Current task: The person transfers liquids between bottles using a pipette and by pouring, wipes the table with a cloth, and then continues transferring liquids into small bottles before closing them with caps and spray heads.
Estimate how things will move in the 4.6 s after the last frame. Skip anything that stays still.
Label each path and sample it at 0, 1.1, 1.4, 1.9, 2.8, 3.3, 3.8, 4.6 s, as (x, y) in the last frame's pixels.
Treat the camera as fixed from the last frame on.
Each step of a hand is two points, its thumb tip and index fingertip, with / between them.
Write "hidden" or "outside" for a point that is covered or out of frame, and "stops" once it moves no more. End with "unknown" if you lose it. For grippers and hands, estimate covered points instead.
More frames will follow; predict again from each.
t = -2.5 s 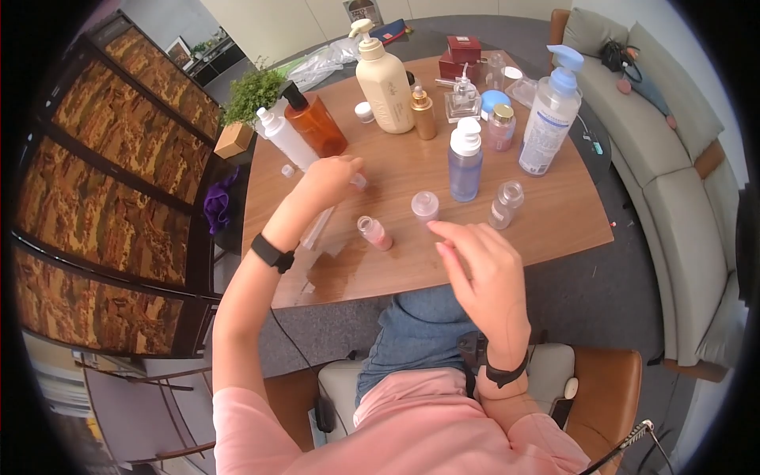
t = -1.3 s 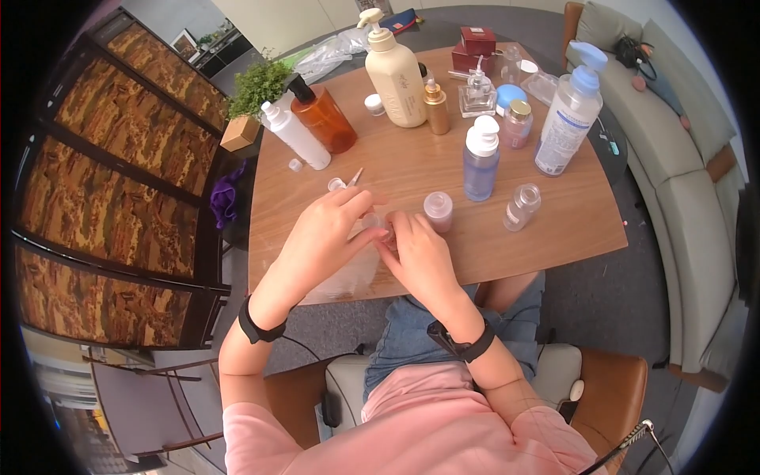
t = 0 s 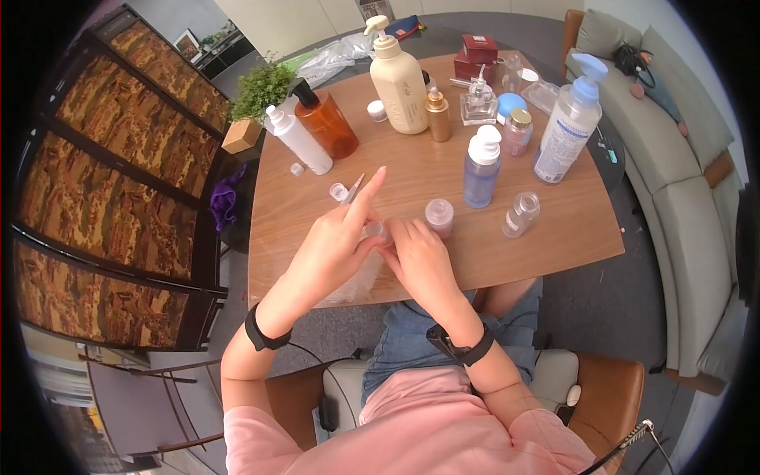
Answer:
slim small bottle of pink liquid: (385, 239) (383, 237) (383, 232) (394, 235) (410, 244) stops
small frosted mauve bottle: (439, 218) (439, 218) (439, 218) (439, 218) (440, 214) (437, 219) (443, 218) (463, 219)
clear ribbed screw cap: (338, 191) (338, 191) (338, 191) (337, 190) (394, 199) (416, 212) (398, 191) (388, 177)
left hand: (376, 243)/(382, 170) (376, 241)/(402, 194) (350, 203)/(360, 165) (332, 199)/(340, 177) (401, 217)/(423, 168) (421, 239)/(451, 172) (411, 215)/(417, 160) (385, 193)/(405, 162)
right hand: (384, 250)/(391, 235) (382, 249)/(390, 234) (380, 244)/(394, 232) (389, 250)/(404, 234) (425, 227)/(444, 200) (419, 237)/(437, 199) (425, 231)/(446, 205) (509, 221)/(547, 189)

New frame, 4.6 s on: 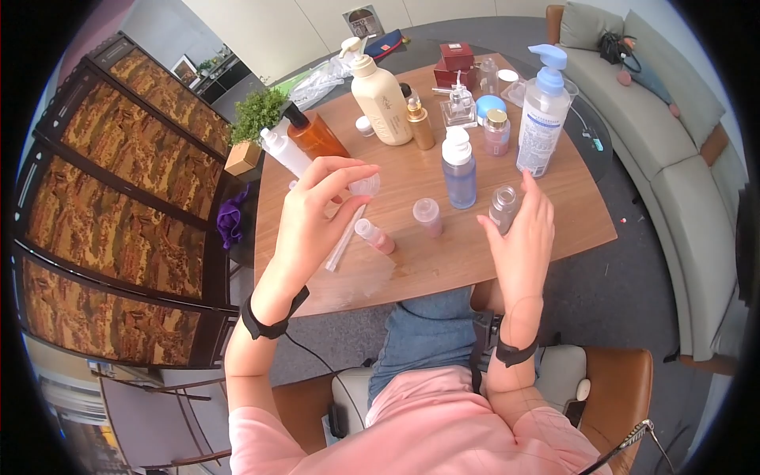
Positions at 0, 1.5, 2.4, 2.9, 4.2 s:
small clear empty bottle: (502, 210) (425, 236) (426, 241) (504, 199) (501, 198)
clear ribbed screw cap: (365, 184) (391, 222) (392, 229) (503, 176) (505, 177)
left hand: (363, 199)/(376, 169) (391, 238)/(396, 200) (392, 246)/(392, 212) (320, 184)/(314, 154) (292, 200)/(291, 189)
right hand: (487, 215)/(520, 181) (414, 253)/(422, 209) (416, 257)/(421, 211) (486, 200)/(510, 175) (422, 229)/(437, 177)

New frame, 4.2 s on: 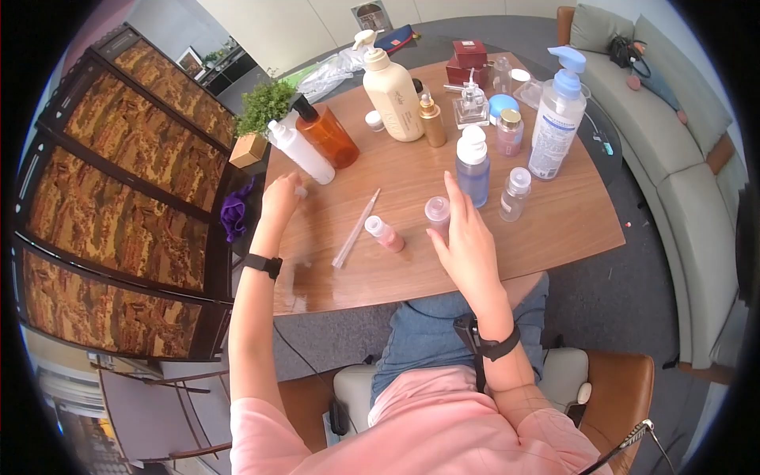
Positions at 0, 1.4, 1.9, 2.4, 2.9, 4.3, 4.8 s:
slim small bottle of pink liquid: (387, 236) (387, 236) (387, 236) (387, 236) (387, 236) (387, 236) (400, 244)
small frosted mauve bottle: (438, 215) (428, 234) (428, 235) (425, 240) (428, 247) (409, 230) (411, 229)
frosted plastic cap: (300, 191) (405, 219) (404, 220) (399, 224) (408, 235) (396, 215) (401, 215)
left hand: (299, 195)/(298, 183) (406, 232)/(405, 198) (400, 240)/(396, 216) (404, 239)/(391, 214) (412, 251)/(410, 222) (407, 230)/(394, 205) (412, 226)/(394, 207)
right hand: (434, 228)/(451, 176) (412, 248)/(426, 205) (416, 250)/(429, 207) (414, 257)/(426, 213) (409, 271)/(422, 221) (443, 227)/(452, 191) (442, 226)/(451, 192)

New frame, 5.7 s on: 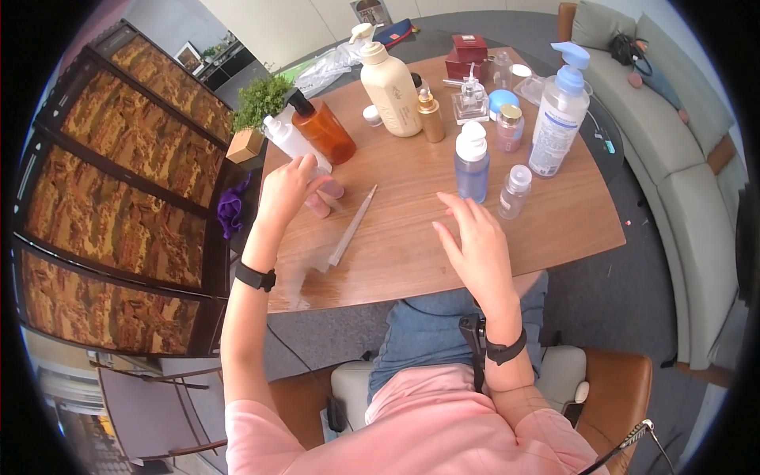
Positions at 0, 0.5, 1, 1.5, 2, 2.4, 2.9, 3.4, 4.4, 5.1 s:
clear plastic pipette: (353, 226) (353, 226) (353, 226) (356, 225) (246, 200) (281, 196) (288, 177) stops
left hand: (329, 178)/(309, 168) (324, 187)/(308, 156) (331, 215)/(315, 200) (335, 253)/(326, 244) (243, 241)/(234, 240) (263, 214)/(257, 211) (255, 216)/(242, 202) (303, 271)/(313, 258) (342, 294)/(345, 278) (348, 289)/(349, 275)
right hand: (438, 226)/(445, 197) (433, 226)/(439, 199) (433, 227)/(438, 200) (431, 227)/(436, 202) (428, 227)/(433, 201) (433, 230)/(434, 203) (440, 223)/(441, 199) (422, 213)/(403, 171) (425, 96)/(422, 81) (427, 109)/(435, 95)

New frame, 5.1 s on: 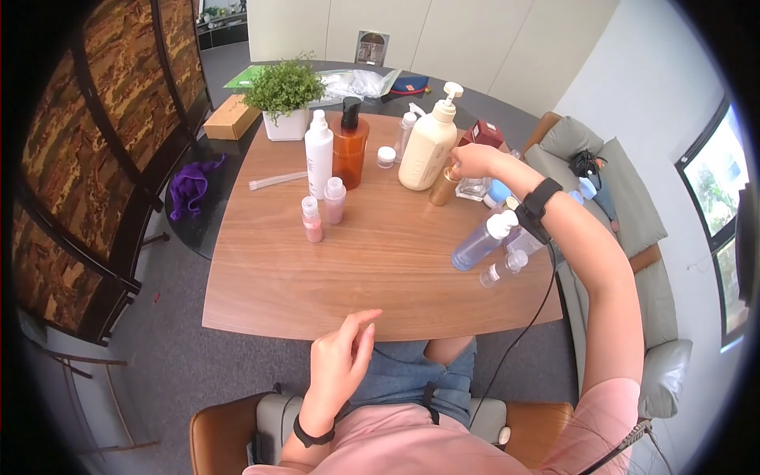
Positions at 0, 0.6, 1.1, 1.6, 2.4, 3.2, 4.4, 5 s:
pink glass jar: hidden hidden hidden hidden (504, 193) (416, 298) (423, 304) (418, 323)
gold jar lid: (511, 205) (511, 205) (511, 205) hidden hidden (428, 281) (441, 298) (436, 295)
left hand: (368, 327)/(374, 312) (378, 329)/(382, 314) (381, 330)/(387, 316) (400, 341)/(406, 326) (405, 347)/(410, 333) (425, 313)/(411, 273) (432, 315)/(426, 293) (444, 313)/(434, 284)
right hand: (453, 177)/(459, 167) (463, 182)/(470, 172) (462, 178)/(470, 166) (503, 203)/(503, 193) (515, 186)/(509, 169) (414, 285)/(434, 275) (424, 303)/(445, 289) (417, 291)/(443, 286)

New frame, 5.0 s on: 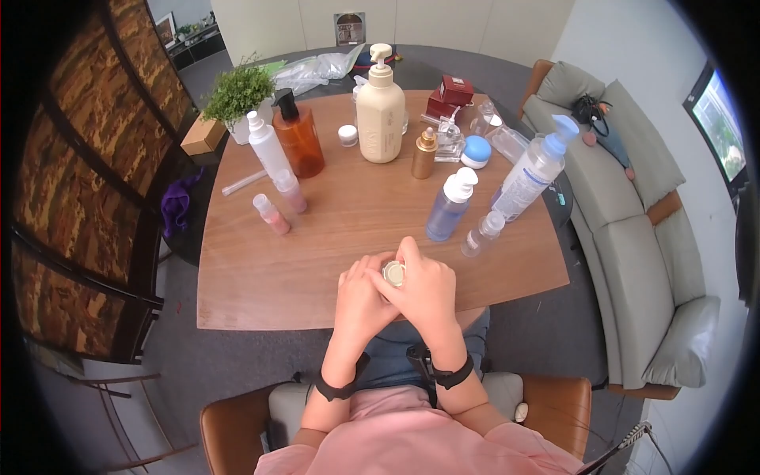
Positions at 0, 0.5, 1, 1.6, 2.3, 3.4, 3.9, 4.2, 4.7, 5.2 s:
small clear empty bottle: (481, 236) (481, 236) (481, 236) (481, 236) (482, 236) (375, 292) (360, 290) (376, 290) (370, 296) (377, 286)
clear ribbed screw cap: (494, 221) (494, 221) (494, 221) (494, 221) (494, 220) (351, 279) (340, 288) (349, 283) (339, 298) (349, 285)
pink glass jar: (378, 306) (371, 325) (363, 281) (358, 269) (361, 269) (360, 256) stops
gold jar lid: (394, 274) (387, 335) (420, 256) (415, 254) (426, 265) stops
left hand: (410, 292)/(394, 262) (388, 340)/(383, 316) (388, 296)/(371, 261) (381, 278)/(357, 248) (382, 291)/(345, 233) (354, 291)/(347, 257) (357, 294)/(332, 273) (366, 301)/(345, 256) (359, 287)/(330, 293) (344, 281)/(331, 293)
right hand: (370, 272)/(399, 264) (363, 335)/(373, 309) (405, 263)/(429, 250) (406, 259)/(418, 237) (470, 233)/(511, 206) (354, 319)/(361, 271) (345, 306)/(356, 271) (355, 302)/(366, 266) (358, 311)/(360, 275) (369, 302)/(373, 268)

